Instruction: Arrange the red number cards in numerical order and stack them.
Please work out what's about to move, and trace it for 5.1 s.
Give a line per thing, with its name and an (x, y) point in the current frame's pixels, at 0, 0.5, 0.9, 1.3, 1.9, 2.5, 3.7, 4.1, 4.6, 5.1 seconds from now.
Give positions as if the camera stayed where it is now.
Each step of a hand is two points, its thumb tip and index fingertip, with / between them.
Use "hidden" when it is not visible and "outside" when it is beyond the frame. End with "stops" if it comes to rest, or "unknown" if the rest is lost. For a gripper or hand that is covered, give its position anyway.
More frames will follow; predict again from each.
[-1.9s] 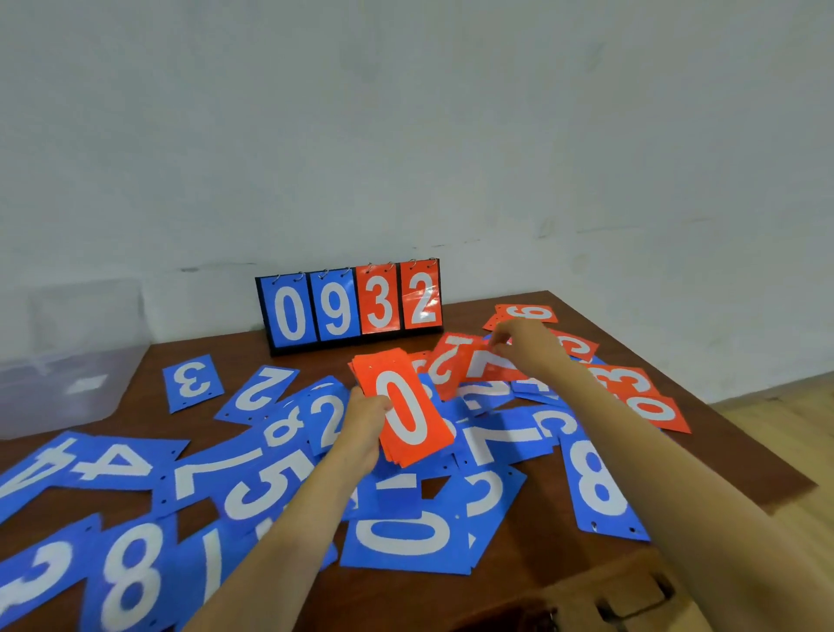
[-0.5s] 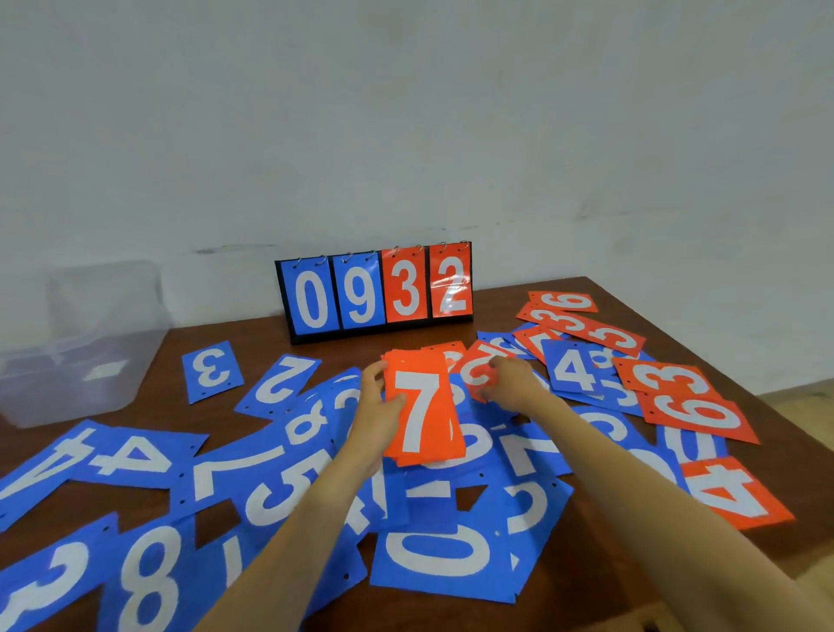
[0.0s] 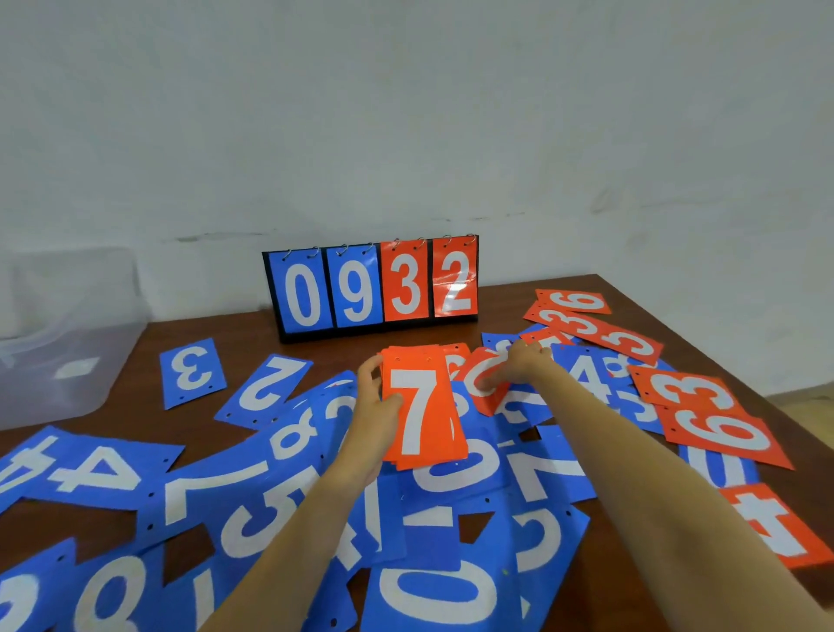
stack of red number cards: (422, 407) (417, 419) (405, 432) (397, 431) (397, 405) (384, 398) (400, 454) (420, 457) (566, 455) (618, 434)
red 2/1 card: (483, 379) (494, 348) (448, 355) (402, 452) (398, 409) hidden hidden hidden hidden hidden
red 5/6 card: (455, 360) (455, 360) (455, 360) (455, 360) (455, 360) (444, 372) (505, 472) (496, 413) (568, 470) hidden
left hand: (401, 385)/(383, 353) (389, 397)/(381, 368) (380, 411)/(370, 376) (372, 423)/(351, 371) (374, 385)/(356, 354) (358, 378)/(361, 354) (359, 436)/(363, 390) (391, 436)/(390, 396) (545, 442)/(539, 397) (595, 417)/(599, 385)
right hand: (474, 385)/(517, 345) (500, 348)/(521, 294) (453, 371)/(453, 320) (417, 499)/(398, 431) (401, 428)/(409, 347) (432, 395)/(462, 366) (530, 444)/(532, 449) (532, 384)/(537, 399) (586, 436)/(610, 445) (655, 433)/(708, 408)

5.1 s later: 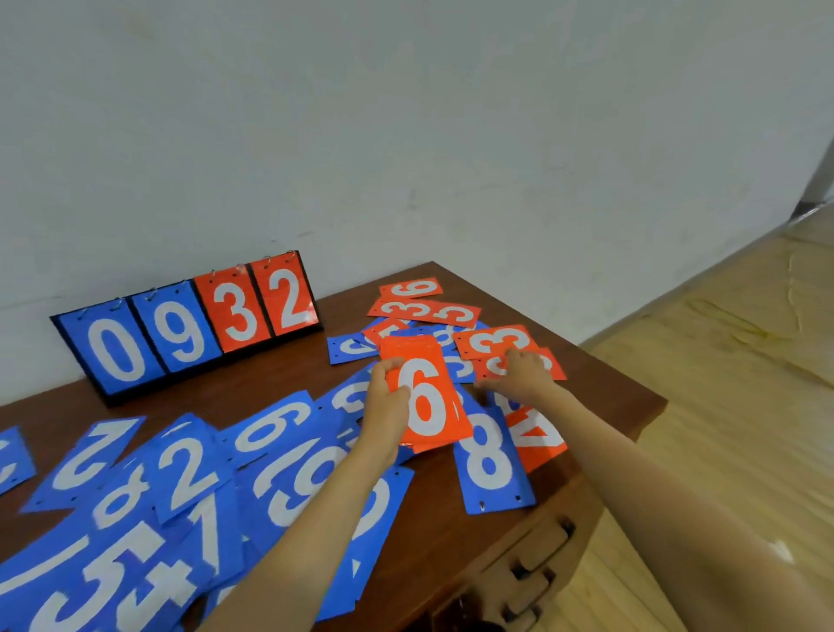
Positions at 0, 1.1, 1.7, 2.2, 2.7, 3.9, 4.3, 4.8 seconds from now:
stack of red number cards: (425, 394) (318, 431) (374, 450) (429, 454) (424, 447) (250, 442) (325, 409) (379, 381)
red 6/7 card: (521, 366) (392, 408) (371, 459) hidden hidden hidden hidden hidden
red 4/3 card: (534, 435) (534, 435) (534, 435) (537, 431) (519, 405) (241, 451) hidden hidden
left hand: (404, 385)/(403, 358) (299, 433)/(300, 388) (343, 427)/(339, 410) (399, 432)/(402, 418) (394, 425)/(396, 410) (214, 446)/(203, 418) (293, 410)/(288, 384) (355, 376)/(352, 358)
right hand: (469, 384)/(509, 352) (405, 325)/(410, 342) (407, 373)/(423, 379) (519, 440)/(566, 402) (536, 374)/(535, 362) (268, 453)/(263, 401) (387, 385)/(394, 349) (451, 360)/(468, 333)

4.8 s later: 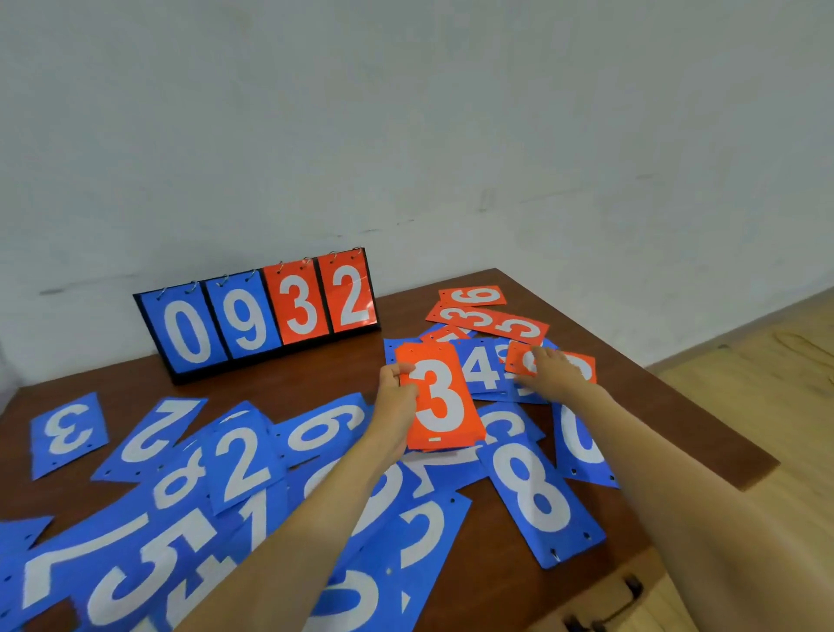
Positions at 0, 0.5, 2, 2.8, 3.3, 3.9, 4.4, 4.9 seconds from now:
stack of red number cards: (438, 395) (426, 406) (329, 442) (384, 389) (381, 380) (359, 388) (347, 392) (381, 361)
red 3/2 card: (551, 364) (534, 388) (324, 459) hidden hidden hidden hidden hidden
red 5 card: (446, 335) (446, 335) (446, 335) (446, 335) (452, 348) (431, 334) (346, 392) hidden
blue 4 card: (480, 366) (480, 366) hidden (450, 355) (415, 395) stops
left hand: (414, 386)/(411, 366) (400, 395)/(394, 373) (300, 424)/(291, 405) (359, 378)/(357, 360) (356, 369)/(353, 352) (333, 377)/(329, 358) (322, 379)/(310, 360) (355, 350)/(357, 331)
right hand: (513, 378)/(533, 350) (507, 391)/(507, 393) (355, 399)/(364, 389) (434, 379)/(440, 370) (448, 361)/(486, 337) (458, 334)/(459, 337) (370, 382)/(389, 375) (437, 346)/(447, 333)

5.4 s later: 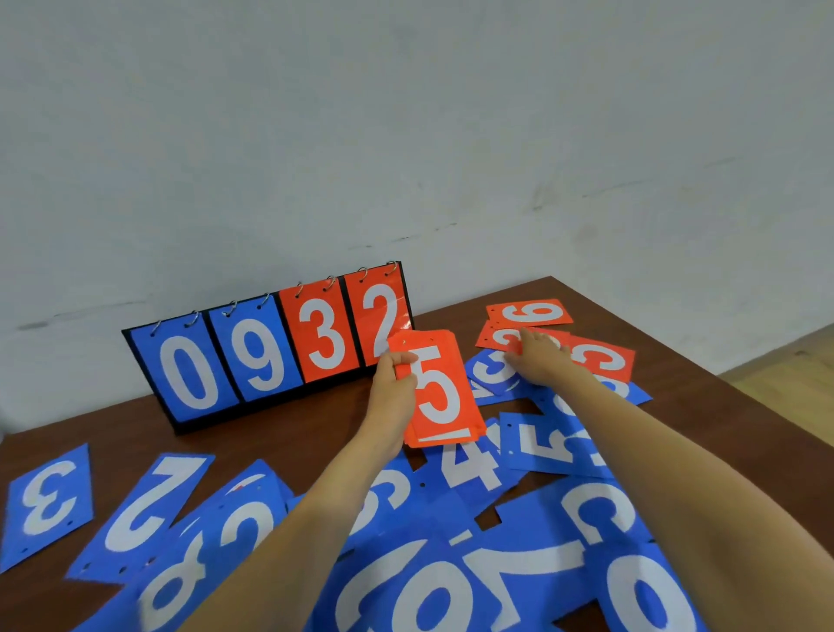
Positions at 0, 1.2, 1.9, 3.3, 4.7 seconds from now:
stack of red number cards: (435, 388) (384, 484) (447, 437) (407, 482) (438, 368)
red 3/4 card: (517, 339) (406, 467) hidden hidden hidden
red 5/4 card: (599, 358) (599, 358) (564, 393) (420, 457) hidden
red 6/5 card: (529, 313) (529, 313) (529, 313) (529, 313) (511, 346)
left hand: (409, 373)/(416, 354) (351, 445)/(349, 427) (421, 424)/(421, 401) (392, 458)/(370, 434) (420, 354)/(423, 334)
right hand: (507, 352)/(522, 327) (449, 416)/(459, 392) (541, 421)/(549, 383) (450, 397)/(453, 396) (477, 357)/(495, 348)

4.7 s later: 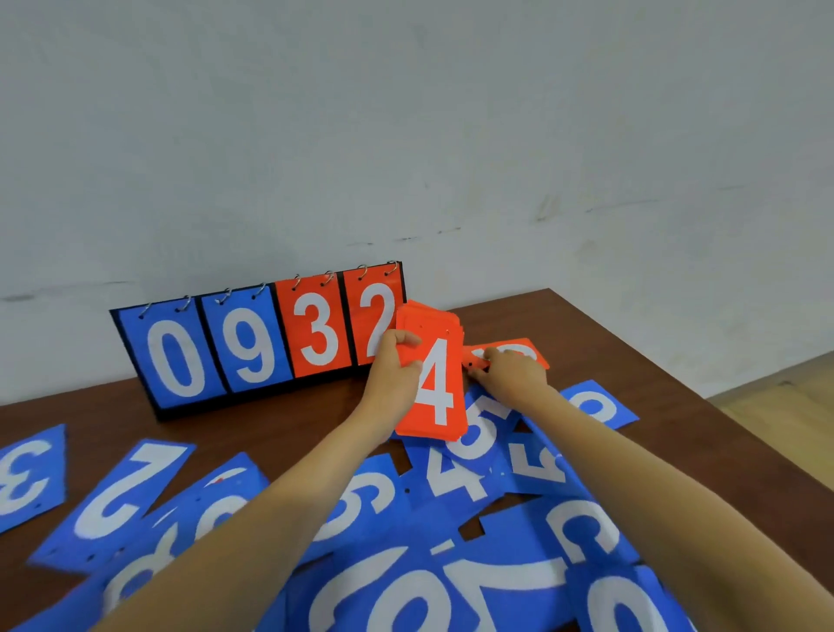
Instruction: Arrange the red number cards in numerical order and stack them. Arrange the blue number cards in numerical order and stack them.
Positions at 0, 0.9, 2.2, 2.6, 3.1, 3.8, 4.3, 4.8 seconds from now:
stack of red number cards: (431, 373) (412, 403) outside outside outside outside outside outside
red 6/5 card: (506, 356) (509, 357) outside hidden hidden hidden hidden hidden
left hand: (414, 358)/(419, 337) (397, 388)/(403, 362) (238, 592)/(186, 523) outside outside/(124, 596) outside outside outside/(145, 607)
right hand: (471, 364)/(489, 356) (468, 367)/(501, 338) (257, 519)/(267, 532) (170, 584)/(200, 539) (98, 575)/(159, 536) (177, 621)/(181, 610) (231, 581)/(198, 604) outside/(224, 590)

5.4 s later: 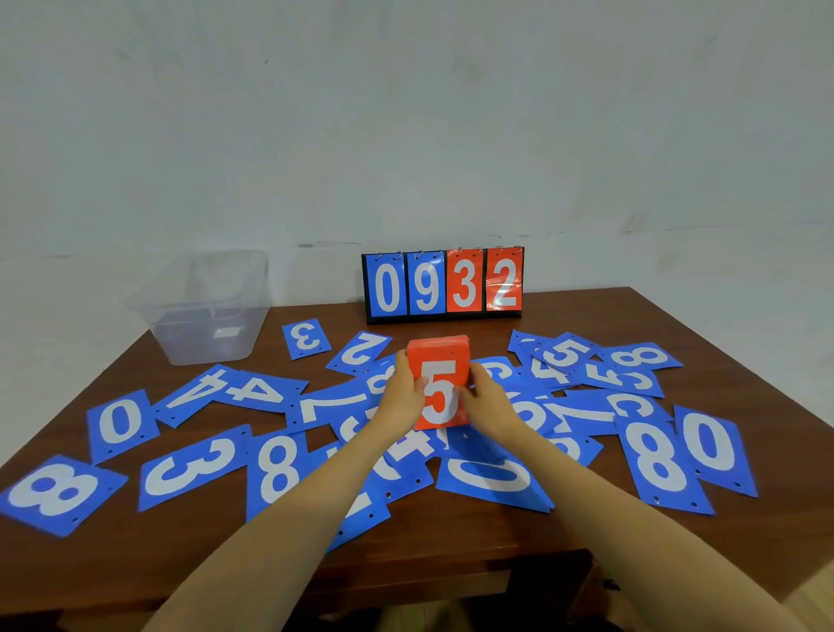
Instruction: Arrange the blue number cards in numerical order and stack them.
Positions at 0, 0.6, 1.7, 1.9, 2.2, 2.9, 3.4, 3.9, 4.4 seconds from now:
stack of red number cards: (438, 383) (294, 333) (308, 349) stops
blue 3/4 card: (306, 337) (306, 337) (306, 337) (321, 327) (328, 326) (301, 297) (314, 377) (321, 393) (353, 380)
blue 2/3 card: hidden hidden hidden hidden hidden (420, 375) (413, 366) (423, 365) (417, 393)
left hand: (424, 371)/(408, 347) (282, 338)/(269, 312) (299, 348)/(284, 323) (312, 345)/(311, 341) (317, 362)/(311, 349) (307, 323)/(322, 339) (334, 385)/(321, 369) (332, 401)/(333, 373) (387, 390)/(385, 370)
right hand: (455, 379)/(456, 364) (326, 323)/(327, 327) (343, 365)/(365, 349) (337, 368)/(374, 339) (344, 363)/(386, 337) (371, 317)/(371, 314) (394, 383)/(408, 363) (436, 385)/(428, 373) (446, 395)/(451, 387)

